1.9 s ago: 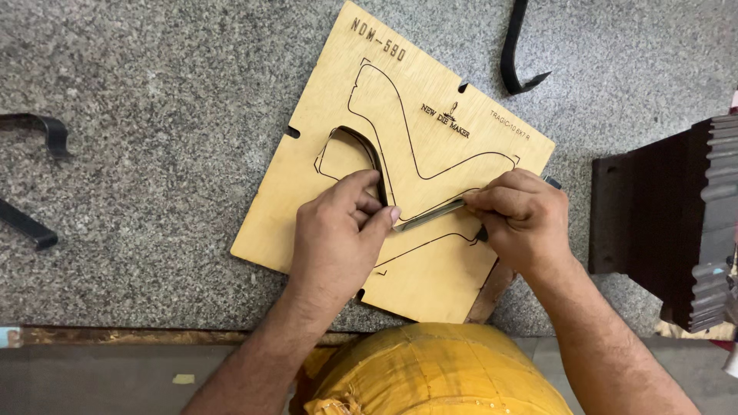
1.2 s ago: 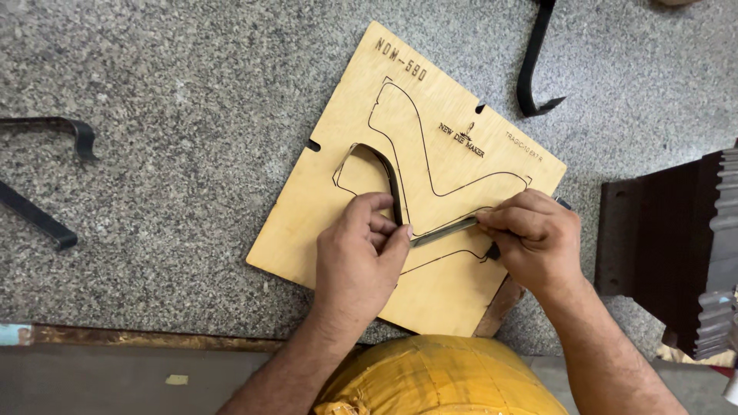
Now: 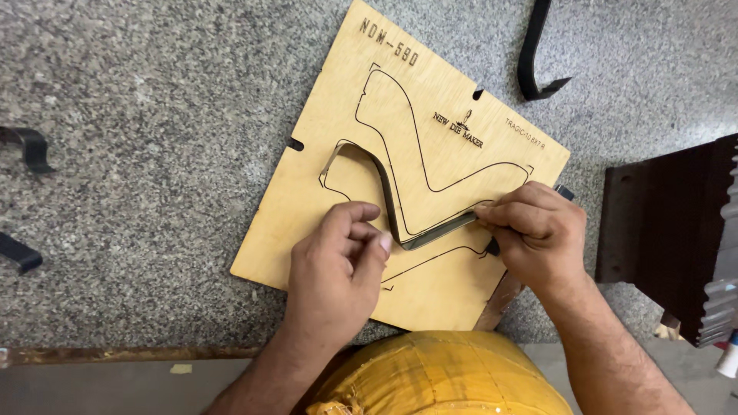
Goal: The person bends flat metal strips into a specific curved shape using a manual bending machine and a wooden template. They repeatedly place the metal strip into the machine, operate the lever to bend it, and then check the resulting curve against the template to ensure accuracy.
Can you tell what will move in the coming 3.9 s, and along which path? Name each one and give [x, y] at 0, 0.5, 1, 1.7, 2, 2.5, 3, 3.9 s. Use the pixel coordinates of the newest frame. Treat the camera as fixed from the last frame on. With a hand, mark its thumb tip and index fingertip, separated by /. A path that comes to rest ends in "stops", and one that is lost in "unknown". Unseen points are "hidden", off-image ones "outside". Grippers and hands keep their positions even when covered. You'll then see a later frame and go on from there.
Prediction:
curved steel strip: [407, 244] [404, 244] [406, 247] [408, 243] [407, 246] [412, 239] [410, 242] [452, 275]
left hand: [386, 238]/[375, 214] [399, 254]/[378, 208] [392, 252]/[371, 213] [402, 247]/[377, 220] [379, 262]/[367, 237] [407, 239]/[380, 218] [399, 227]/[375, 207] [438, 249]/[427, 202]
right hand: [489, 219]/[483, 210] [487, 219]/[479, 212] [487, 219]/[480, 210] [487, 218]/[479, 209] [487, 217]/[478, 210] [486, 217]/[477, 208] [484, 217]/[478, 208] [546, 278]/[539, 272]

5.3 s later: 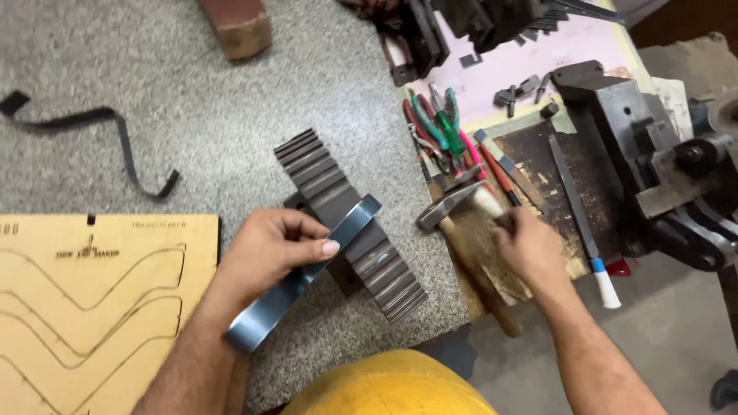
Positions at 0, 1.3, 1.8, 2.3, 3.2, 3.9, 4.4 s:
curved steel strip: [309, 267] [312, 250] [31, 369] [55, 361] [143, 333] [108, 341] [115, 344]
wooden template board: [81, 323] [81, 323] [81, 323] [81, 323] [132, 303] [91, 311] [91, 311]
hammer with white-taped handle: [494, 210] [450, 255] [349, 298] [344, 287] stops
left hand: [335, 251]/[329, 243] [333, 228]/[325, 222] [15, 323]/[1, 323] [20, 349]/[10, 338] [28, 410]/outside outside/[7, 317] [8, 333]/[19, 332]
right hand: [494, 229]/[505, 220] [454, 296]/[458, 247] [361, 339]/[345, 304] [156, 303]/[162, 286] [172, 245]/[176, 236] [170, 242]/[171, 235] [175, 246]/[175, 239]

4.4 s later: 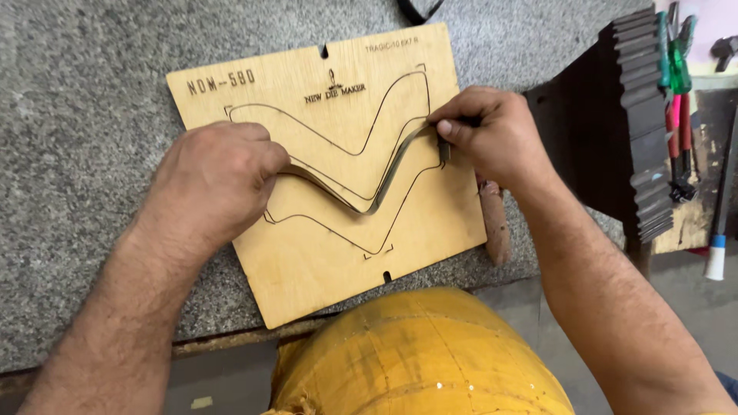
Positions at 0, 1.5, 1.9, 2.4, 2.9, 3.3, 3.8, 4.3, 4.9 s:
curved steel strip: [368, 212] [385, 203] [386, 203] [388, 197] [381, 214] [375, 217] [364, 218] [367, 220] [367, 224]
left hand: [268, 167]/[277, 169] [378, 223]/[369, 222] [377, 221]/[370, 221] [380, 222]/[369, 224] [360, 202]/[358, 170] [274, 197]/[271, 174] [274, 188]/[273, 179] stops
right hand: [438, 127]/[435, 119] [442, 129]/[439, 122] [444, 129]/[440, 123] [415, 191]/[412, 167] [408, 208]/[390, 206] [397, 209]/[384, 205] [377, 226]/[368, 210] [379, 224]/[368, 212] [381, 226]/[369, 217]

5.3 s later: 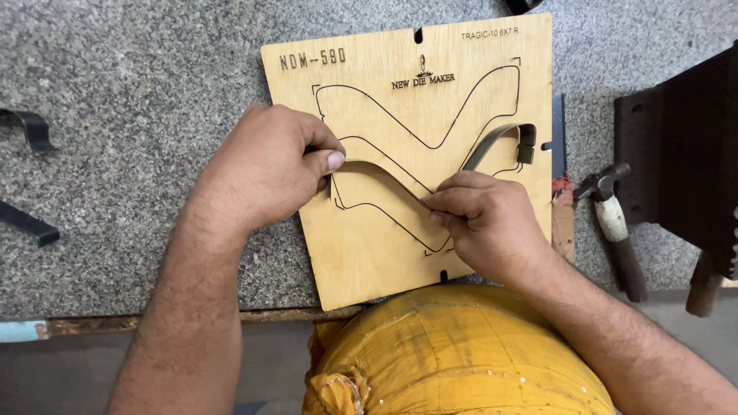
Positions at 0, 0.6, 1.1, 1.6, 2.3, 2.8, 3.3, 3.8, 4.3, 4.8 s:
curved steel strip: [426, 204] [534, 256] outside outside outside outside outside outside outside outside
left hand: [343, 156]/[339, 151] [415, 257]/[415, 228] outside outside outside outside outside outside outside outside
right hand: [438, 213]/[429, 202] [537, 262]/[536, 255] outside outside outside outside outside outside outside outside

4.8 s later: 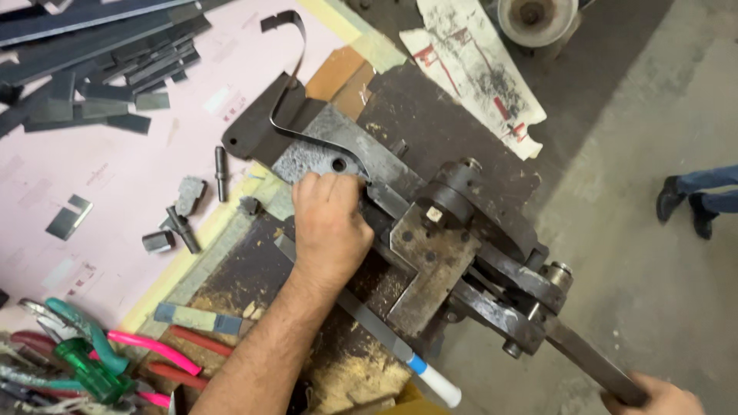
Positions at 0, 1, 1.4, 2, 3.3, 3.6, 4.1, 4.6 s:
curved steel strip: [276, 124] [290, 170] outside outside outside outside outside outside
bending machine lever: [600, 367] [551, 333] outside stops
left hand: [348, 199]/[359, 183] [370, 302]/[357, 294] unknown
right hand: [600, 390]/[607, 377] [532, 346]/[557, 301] outside outside outside outside outside outside

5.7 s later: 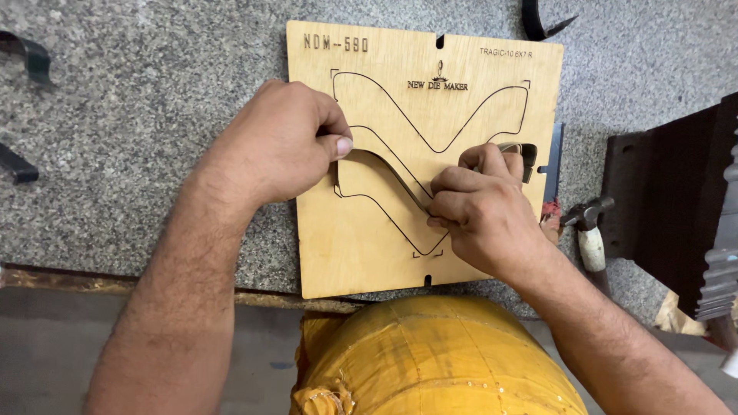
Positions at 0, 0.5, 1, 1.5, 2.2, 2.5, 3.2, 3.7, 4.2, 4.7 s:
curved steel strip: [427, 212] [430, 211] [432, 211] [524, 261] outside outside outside outside outside outside
bending machine lever: hidden hidden hidden hidden outside outside outside outside outside [677, 413]
left hand: [347, 142]/[343, 140] [351, 148]/[348, 143] [352, 149]/[349, 144] [389, 198]/[413, 175] outside outside outside outside outside outside
right hand: [431, 222]/[432, 212] [436, 221]/[435, 212] [436, 220]/[436, 211] [530, 275]/[539, 259] outside [717, 410]/outside outside outside outside outside

